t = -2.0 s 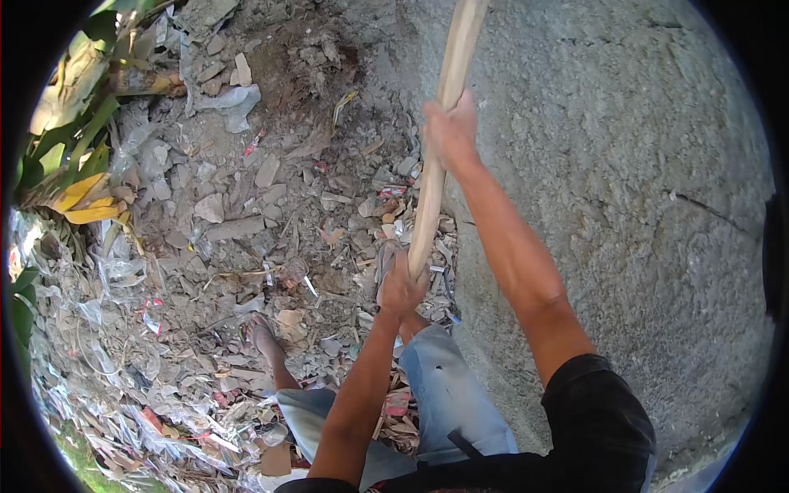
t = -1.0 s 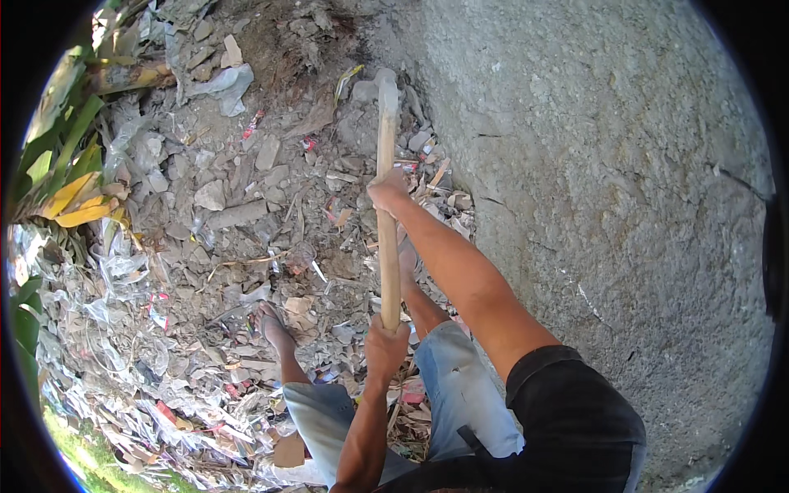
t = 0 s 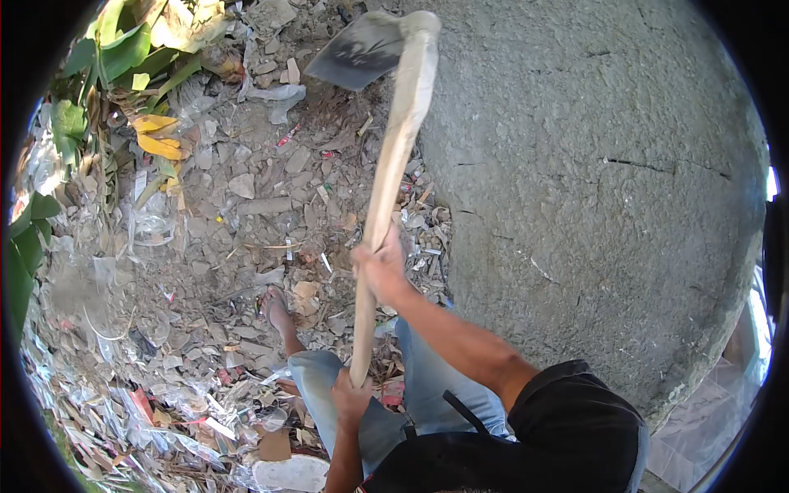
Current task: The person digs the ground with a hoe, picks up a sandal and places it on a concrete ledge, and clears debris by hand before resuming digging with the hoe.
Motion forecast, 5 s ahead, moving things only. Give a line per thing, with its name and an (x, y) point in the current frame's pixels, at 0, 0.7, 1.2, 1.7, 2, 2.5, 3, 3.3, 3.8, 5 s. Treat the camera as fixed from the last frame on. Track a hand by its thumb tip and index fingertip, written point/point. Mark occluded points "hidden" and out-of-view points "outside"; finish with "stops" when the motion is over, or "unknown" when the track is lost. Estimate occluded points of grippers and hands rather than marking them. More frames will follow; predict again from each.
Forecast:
hoe with wooden handle: (386, 185) (396, 188) (371, 221) (384, 219) (428, 154) (391, 192) (353, 245) (311, 238) (231, 285) (213, 301)
dusty gray flip-flop sandal: hidden hidden hidden hidden hidden hidden hidden hidden (290, 196) (306, 241)
left hand: (366, 377)/(354, 368) (435, 282)/(434, 284) (398, 336)/(396, 341) (391, 378)/(387, 373) (423, 278)/(416, 272) (403, 296)/(401, 297) (360, 421)/(351, 417) (339, 409)/(332, 410) (281, 419)/(273, 421) (279, 383)/(277, 387)
right hand: (356, 248)/(370, 227) (389, 205)/(398, 193) (359, 242)/(371, 230) (363, 262)/(376, 255) (415, 164)/(426, 158) (376, 202)/(386, 194) (325, 287)/(338, 280) (286, 278)/(299, 270) (315, 246)/(324, 236) (368, 261)/(358, 253)

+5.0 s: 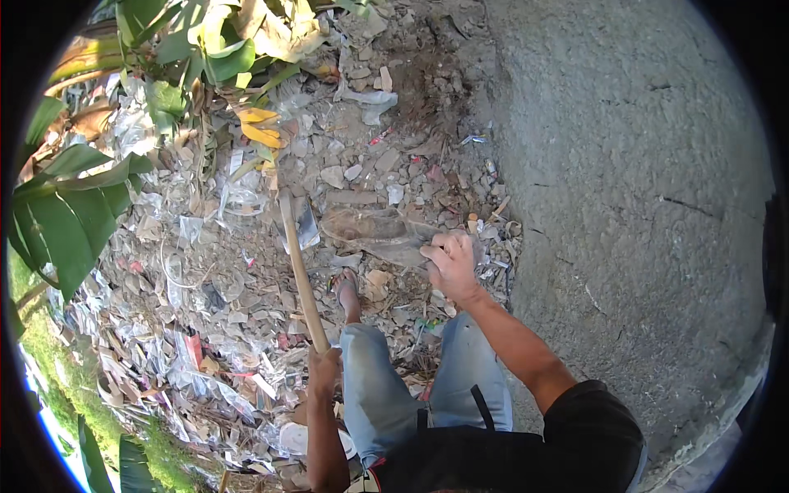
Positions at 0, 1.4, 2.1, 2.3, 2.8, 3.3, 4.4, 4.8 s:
hoe with wooden handle: (300, 269) hidden hidden hidden (326, 318) stops
dusty gray flip-flop sandal: (385, 235) (309, 431) outside outside (522, 463) (540, 466) outside outside
left hand: (335, 350)/(332, 353) (182, 329)/(215, 296) outside/(251, 474) outside/(306, 473) (412, 483)/(438, 436) (523, 468)/(525, 438) (388, 468)/(397, 454) (388, 472)/(393, 465)
right hand: (433, 261)/(426, 252) (455, 422)/(437, 457) outside/(478, 466) outside/(517, 479) (534, 486)/(557, 458) (539, 470)/(539, 445) (516, 484)/(523, 458) (510, 473)/(519, 445)

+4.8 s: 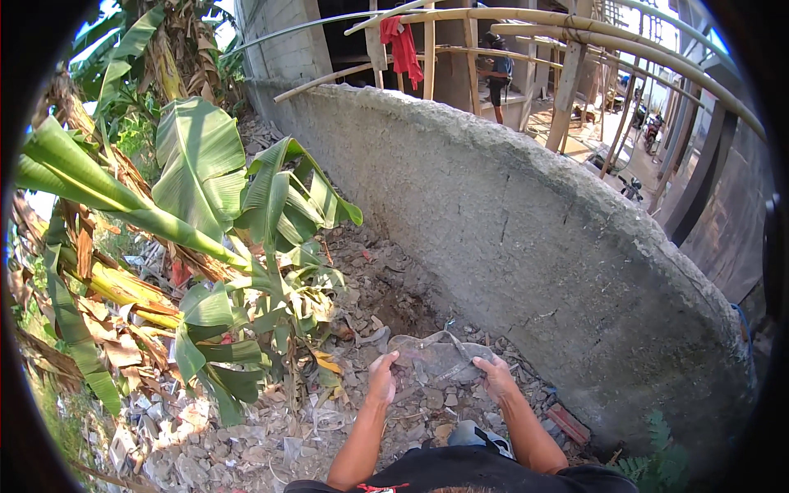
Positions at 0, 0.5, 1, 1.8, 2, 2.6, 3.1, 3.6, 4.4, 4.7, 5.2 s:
dusty gray flip-flop sandal: (439, 359) (441, 352) (500, 337) (714, 379) (733, 380) hidden hidden hidden hidden hidden hidden
left hand: (396, 352)/(400, 355) (394, 343)/(395, 345) (405, 350)/(409, 347) (410, 358)/(412, 360) (406, 370)/(408, 373) unknown
right hand: (477, 359)/(474, 352) (478, 354)/(474, 348) (526, 353)/(522, 349) (703, 390)/(701, 401) (724, 386)/(723, 399) unknown

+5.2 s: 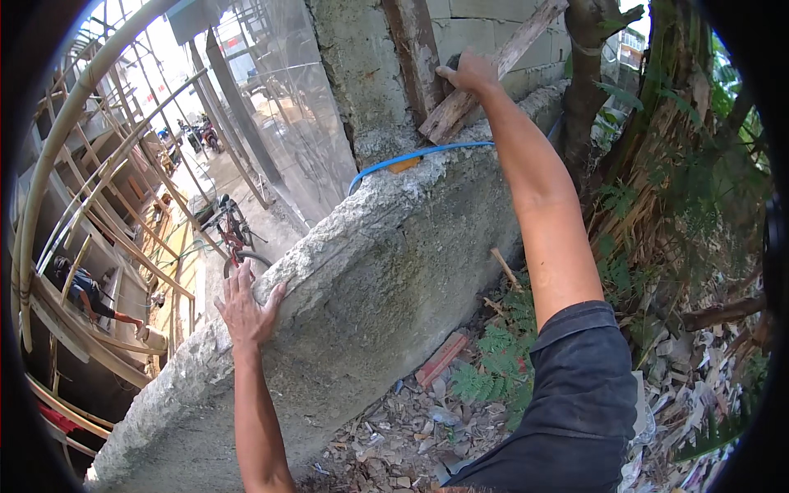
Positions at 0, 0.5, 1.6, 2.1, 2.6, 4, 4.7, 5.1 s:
hoe with wooden handle: hidden hidden hidden hidden hidden outside outside (362, 483)
dusty gray flip-flop sandal: (454, 62) (456, 70) (455, 78) hidden hidden hidden hidden hidden
left hand: (279, 287)/(245, 264) (277, 287)/(253, 272) (278, 288)/(258, 279) (283, 284)/(263, 277) (321, 333)/(280, 313) outside outside (412, 481)/(416, 481)
right hand: (437, 68)/(469, 51) (441, 81)/(460, 57) (442, 96)/(456, 69) (511, 119)/(534, 117) (406, 325)/(414, 305) (431, 451)/(431, 443) outside (353, 482)/(350, 478)

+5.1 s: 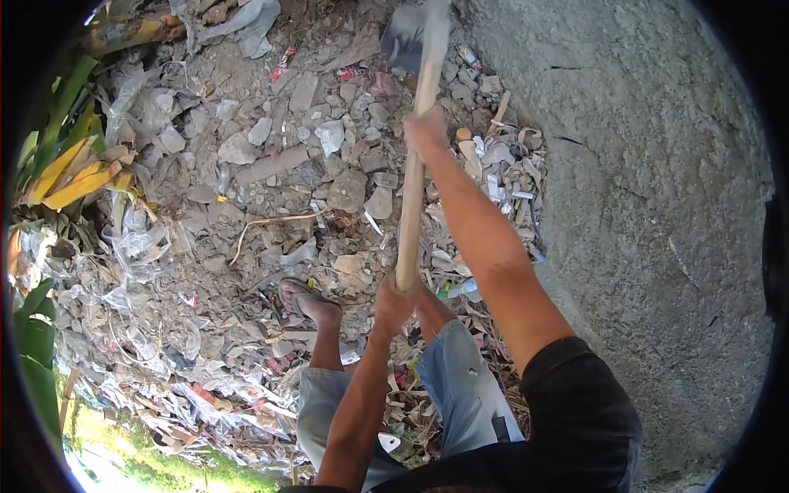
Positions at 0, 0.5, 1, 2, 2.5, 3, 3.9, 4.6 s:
hoe with wooden handle: (419, 142) (391, 215) (368, 252) (219, 377) (499, 101) (446, 132) (429, 143) (433, 155)
left hand: (415, 283)/(403, 277) (374, 380)/(361, 372) (351, 401)/(337, 392) outside (460, 251)/(445, 237) (447, 251)/(436, 248) (426, 265)/(416, 257) (436, 290)/(425, 282)
right hand: (418, 111)/(429, 108) (384, 188)/(386, 189) (362, 212)/(364, 219) (212, 443)/(216, 426) (494, 29)/(512, 27) (423, 102)/(435, 100) (414, 109)/(424, 109) (419, 127)/(430, 126)

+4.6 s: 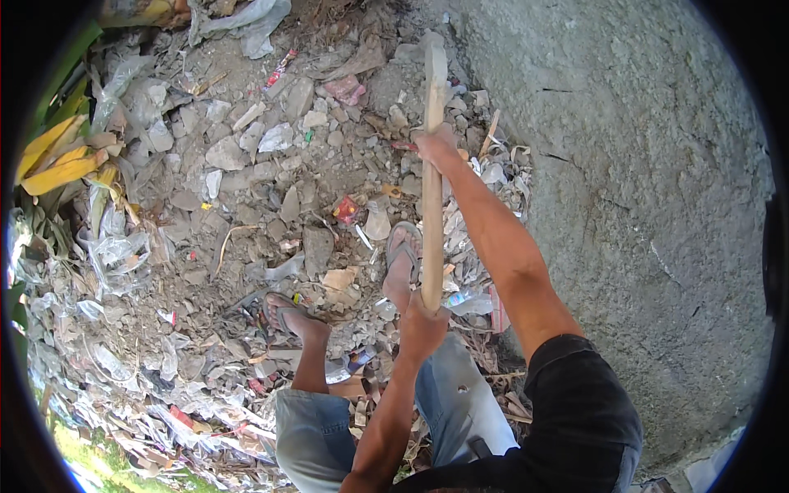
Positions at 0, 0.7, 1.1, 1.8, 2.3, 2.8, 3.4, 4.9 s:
hoe with wooden handle: (433, 166) (423, 189) (404, 194) (377, 238) (386, 262) (261, 257) (180, 299) (177, 298)
gray rubble chunk: hidden hidden hidden hidden hidden (434, 135) (418, 130) hidden
left hand: (439, 301)/(426, 294) (426, 353)/(413, 343) (412, 351)/(399, 342) (376, 414)/(361, 402) (374, 444)/(358, 432) (340, 456)/(327, 453) outside (251, 492)/(237, 491)
right hand: (415, 138)/(425, 138) (407, 159)/(420, 160) (400, 164)/(404, 168) (366, 202)/(386, 200) (368, 224)/(379, 228) (237, 263)/(262, 242) (411, 134)/(422, 116) (451, 167)/(457, 151)

